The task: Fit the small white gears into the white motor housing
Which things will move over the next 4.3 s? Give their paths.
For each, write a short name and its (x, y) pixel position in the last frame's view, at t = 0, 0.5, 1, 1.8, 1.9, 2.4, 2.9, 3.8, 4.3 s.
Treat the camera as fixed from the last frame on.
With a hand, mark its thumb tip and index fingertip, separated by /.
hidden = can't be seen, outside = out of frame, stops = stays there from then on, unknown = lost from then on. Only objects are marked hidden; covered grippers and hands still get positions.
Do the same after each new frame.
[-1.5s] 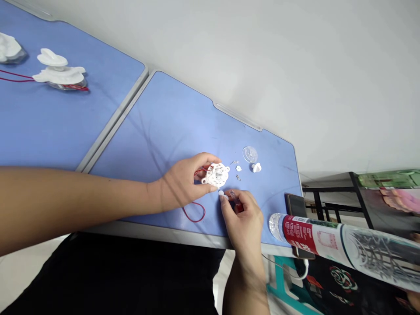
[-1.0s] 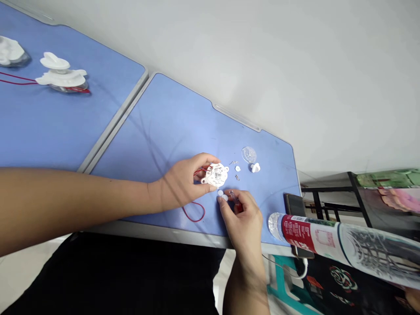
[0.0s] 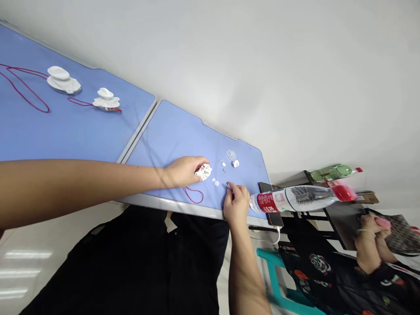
white motor housing with red cord: (204, 171) (169, 172) (152, 167) (129, 160) (130, 161) (127, 157) (118, 150) (132, 157) (136, 163)
left hand: (201, 180)/(208, 166) (169, 184)/(176, 163) (151, 185)/(157, 157) (132, 174)/(131, 147) (133, 174)/(132, 148) (131, 171)/(125, 146) (129, 162)/(113, 138) (134, 171)/(135, 148) (134, 177)/(140, 155)
right hand: (229, 190)/(226, 184) (228, 191)/(226, 183) (228, 188)/(227, 181) (227, 189)/(226, 182) (226, 189)/(225, 182) (223, 184)/(221, 179) (222, 185)/(219, 177) (225, 187)/(225, 183) (224, 187)/(224, 182)

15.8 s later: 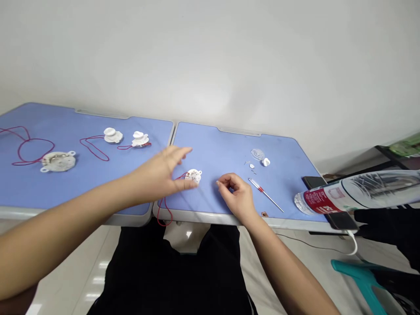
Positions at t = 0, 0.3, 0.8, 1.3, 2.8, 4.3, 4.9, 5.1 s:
white motor housing with red cord: (193, 177) (194, 178) (197, 170) (198, 172) (198, 171) (216, 166) stops
small white gear: hidden (211, 169) (209, 167) (208, 170) (204, 174) (226, 168) hidden hidden
left hand: (194, 183)/(192, 155) (191, 191)/(200, 171) (201, 181)/(202, 165) (203, 181)/(203, 164) (206, 178)/(202, 167) (226, 173)/(220, 158) stops
right hand: (218, 184)/(219, 187) (210, 169)/(210, 168) (208, 166)/(211, 168) (208, 170)/(208, 172) (207, 174)/(205, 177) (228, 168)/(225, 170) (227, 171)/(223, 171) (226, 172)/(223, 172)

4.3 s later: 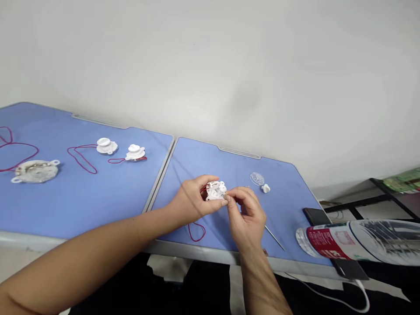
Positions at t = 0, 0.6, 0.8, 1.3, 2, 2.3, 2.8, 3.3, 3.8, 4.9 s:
white motor housing with red cord: (215, 191) (216, 190) (213, 191) (216, 196) (217, 193) (218, 196) (220, 204) stops
small white gear: (226, 197) hidden hidden hidden hidden (241, 217) (230, 212) stops
left hand: (226, 202)/(220, 181) (223, 201)/(219, 182) (223, 202)/(219, 182) (222, 210)/(217, 187) (223, 206)/(220, 183) (226, 210)/(222, 188) (227, 217)/(224, 195) (228, 219)/(224, 197) stops
right hand: (228, 196)/(225, 199) (227, 200)/(223, 199) (226, 200)/(222, 200) (131, 216)/(117, 217) (131, 208)/(126, 202) (247, 222)/(240, 219) (235, 213)/(230, 213) stops

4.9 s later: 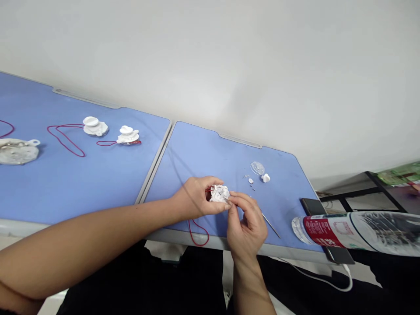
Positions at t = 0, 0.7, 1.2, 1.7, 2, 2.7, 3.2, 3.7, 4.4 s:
small white gear: (229, 200) (226, 198) (225, 198) (225, 200) (223, 200) (222, 199) (235, 199) (252, 202) (249, 201)
right hand: (233, 203)/(227, 201) (232, 205)/(226, 203) (231, 205)/(226, 203) (230, 205)/(226, 205) (229, 204)/(224, 204) (229, 203)/(222, 197) (239, 204)/(235, 199) (251, 204)/(255, 201) (246, 203)/(252, 201)

